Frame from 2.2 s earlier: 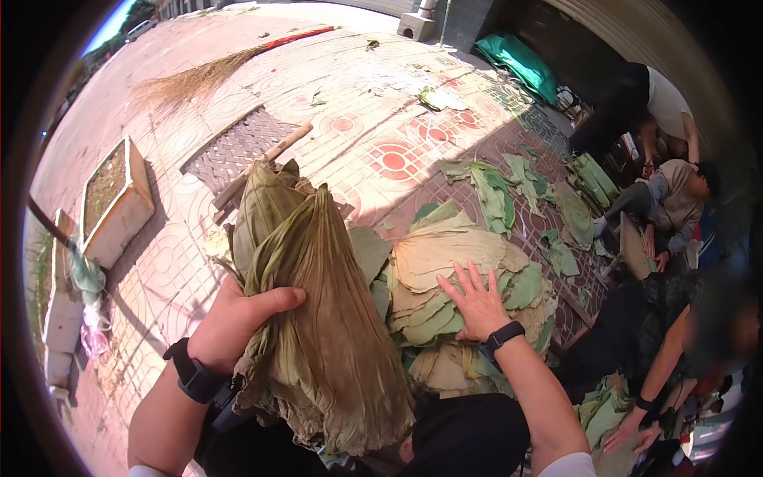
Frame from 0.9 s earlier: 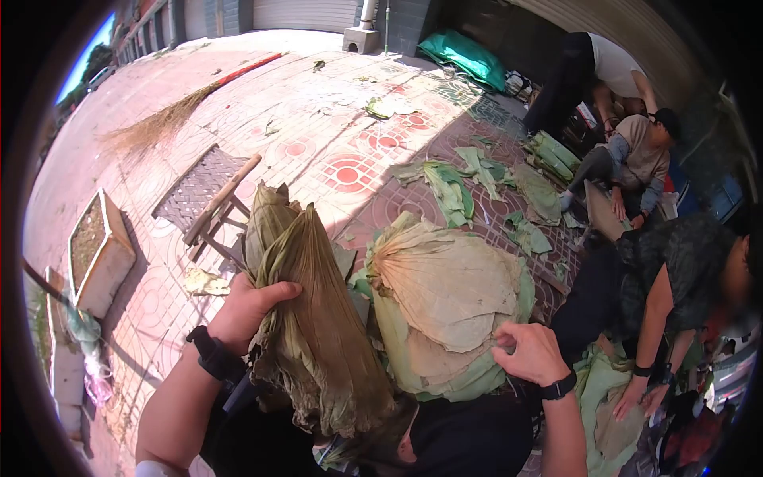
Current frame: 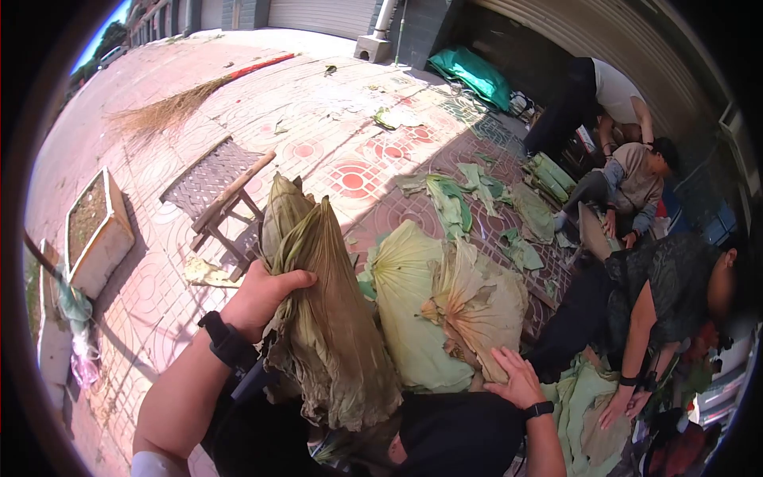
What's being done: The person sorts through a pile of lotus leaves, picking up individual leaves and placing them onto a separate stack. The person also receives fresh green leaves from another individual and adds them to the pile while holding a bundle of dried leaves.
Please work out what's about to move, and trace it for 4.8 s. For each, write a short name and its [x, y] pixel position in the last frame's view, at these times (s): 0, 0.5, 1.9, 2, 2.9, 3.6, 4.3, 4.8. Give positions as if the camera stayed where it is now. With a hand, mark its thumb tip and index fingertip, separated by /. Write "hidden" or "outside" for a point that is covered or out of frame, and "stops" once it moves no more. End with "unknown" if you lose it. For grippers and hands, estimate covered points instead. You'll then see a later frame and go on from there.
bundle of dried lotus leaves: [324, 310] [357, 317] [375, 340] [382, 346] [389, 347] [376, 339] [394, 326] [371, 322]
tan dried lotus leaf: [479, 304] [487, 304] [502, 315] stops
pale gray-green lotus leaf: hidden hidden [562, 374] [566, 389] [545, 420] [587, 399] [606, 440] [606, 440]
left hand: [313, 276]/[314, 260] [352, 285]/[347, 260] [371, 305]/[369, 277] [380, 305]/[376, 277] [385, 302]/[381, 279] [379, 303]/[374, 283] [405, 319]/[402, 279] [392, 308]/[390, 285]
right hand: [492, 383]/[497, 348] [440, 348]/[463, 297] [628, 381]/[620, 364] [635, 403]/[628, 388] [620, 426]/[612, 416] [638, 410]/[631, 400] [443, 282]/[441, 274] [443, 300]/[432, 283]

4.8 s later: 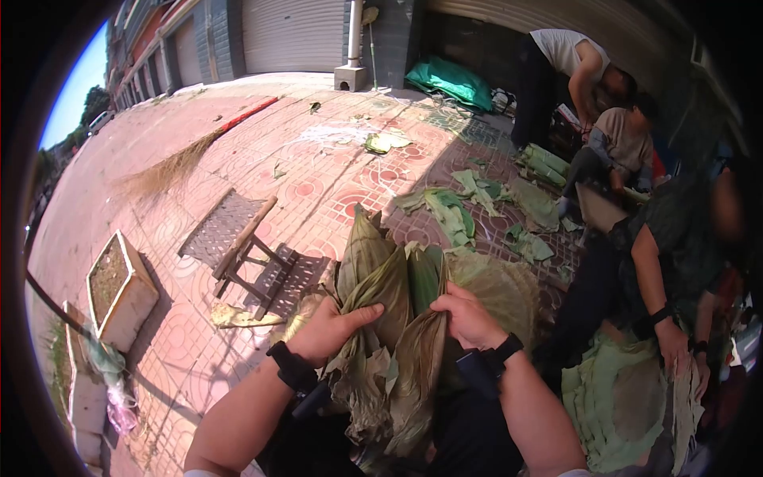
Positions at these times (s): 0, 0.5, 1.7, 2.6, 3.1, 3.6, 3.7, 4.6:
bundle of dried lotus leaves: [372, 328] [384, 331] [393, 336] [373, 325] [391, 328] [337, 306] [308, 324] [275, 321]
folded green and brown lotus leaf: [423, 304] [440, 313] [565, 336] [501, 317] [532, 320] [388, 320] [357, 306] [281, 283]
left hand: [382, 311]/[382, 293] [410, 313]/[405, 301] [369, 308]/[368, 289] [366, 307]/[365, 284] [374, 308]/[375, 286] [338, 315]/[341, 297] [298, 305]/[300, 289] [243, 279]/[245, 274]
right hand: [434, 300]/[424, 286] [451, 303]/[435, 290] [610, 330]/[605, 310] [563, 303]/[559, 284] [565, 303]/[548, 284] [328, 369]/[358, 309] [323, 367]/[327, 317] [405, 259]/[406, 256]

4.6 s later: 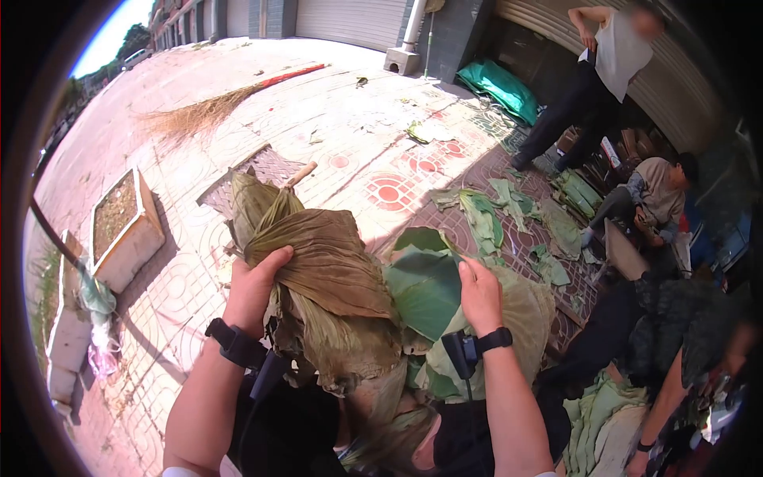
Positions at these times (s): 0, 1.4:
bundle of dried lotus leaves: [312, 304] [410, 337]
folded green and brown lotus leaf: [328, 262] [441, 304]
fresh green lotus leaf: [426, 286] [608, 440]
left hand: [286, 250]/[285, 243] [403, 281]/[393, 262]
right hand: [461, 263]/[459, 259] outside/[638, 465]

